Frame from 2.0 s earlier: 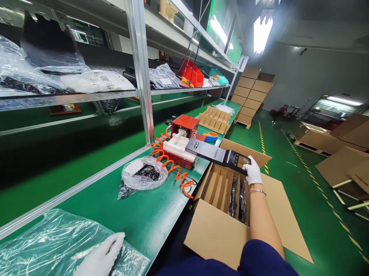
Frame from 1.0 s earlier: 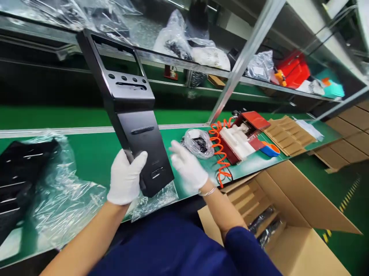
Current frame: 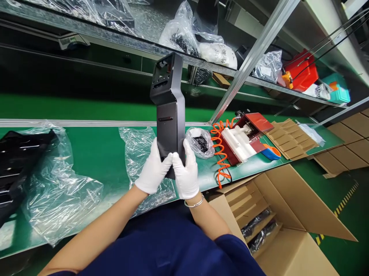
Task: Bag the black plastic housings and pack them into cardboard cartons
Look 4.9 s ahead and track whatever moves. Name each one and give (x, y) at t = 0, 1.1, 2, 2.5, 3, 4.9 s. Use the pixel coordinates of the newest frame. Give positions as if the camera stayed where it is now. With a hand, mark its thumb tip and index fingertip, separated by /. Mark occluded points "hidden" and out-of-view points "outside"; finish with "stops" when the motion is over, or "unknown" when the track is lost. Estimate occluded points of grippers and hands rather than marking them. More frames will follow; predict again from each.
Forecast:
black plastic housing: (170, 115) (145, 125) (153, 134) (153, 142) (154, 146) hidden
left hand: (174, 152)/(162, 133) (134, 127)/(150, 134) (143, 131)/(157, 141) unknown
right hand: (174, 154)/(183, 140) (163, 177)/(164, 151) (161, 193)/(157, 163) (163, 191)/(155, 178) (166, 185)/(162, 182) unknown

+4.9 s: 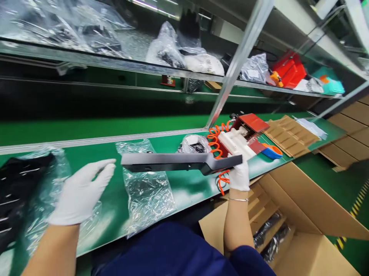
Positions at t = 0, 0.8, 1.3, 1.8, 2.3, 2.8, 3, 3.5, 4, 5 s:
black plastic housing: hidden (167, 182) (210, 169) (203, 172) (192, 182) (190, 180) (184, 183) (156, 173) (147, 171) (119, 179)
clear plastic bag: (145, 184) (145, 184) (130, 168) (114, 155) (113, 152) (117, 154) (114, 156) (142, 170) (144, 172) (117, 179)
left hand: (110, 167)/(111, 164) (121, 154)/(125, 150) (112, 134)/(96, 136) (146, 177)/(145, 181) (143, 162)/(141, 167) (151, 170)/(149, 177) (156, 168)/(155, 173) (196, 195)/(195, 199) (192, 207)/(190, 214) (134, 161)/(140, 157)

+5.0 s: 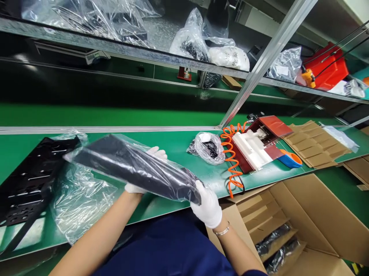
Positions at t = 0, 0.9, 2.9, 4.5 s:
black plastic housing: (135, 169) (291, 150) hidden hidden
clear plastic bag: (134, 169) (292, 148) hidden hidden
black plastic housing: (32, 184) hidden (48, 189) (78, 189)
corded soldering iron: hidden hidden outside (59, 137)
left hand: (150, 154)/(156, 150) (193, 171)/(196, 170) (54, 200)/(66, 188) (4, 182)/(16, 179)
right hand: (193, 196)/(191, 184) (279, 222)/(296, 219) (143, 190)/(143, 185) outside

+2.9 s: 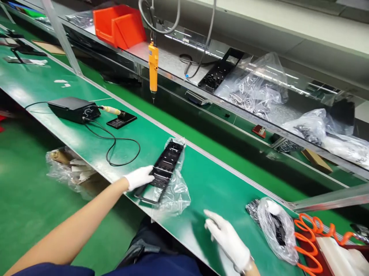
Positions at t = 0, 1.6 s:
black plastic housing: (161, 172) (195, 194)
corded soldering iron: (112, 110) (183, 146)
left hand: (158, 180)/(162, 175) (178, 168)/(177, 167)
right hand: (209, 223)/(204, 214) (176, 144)/(175, 141)

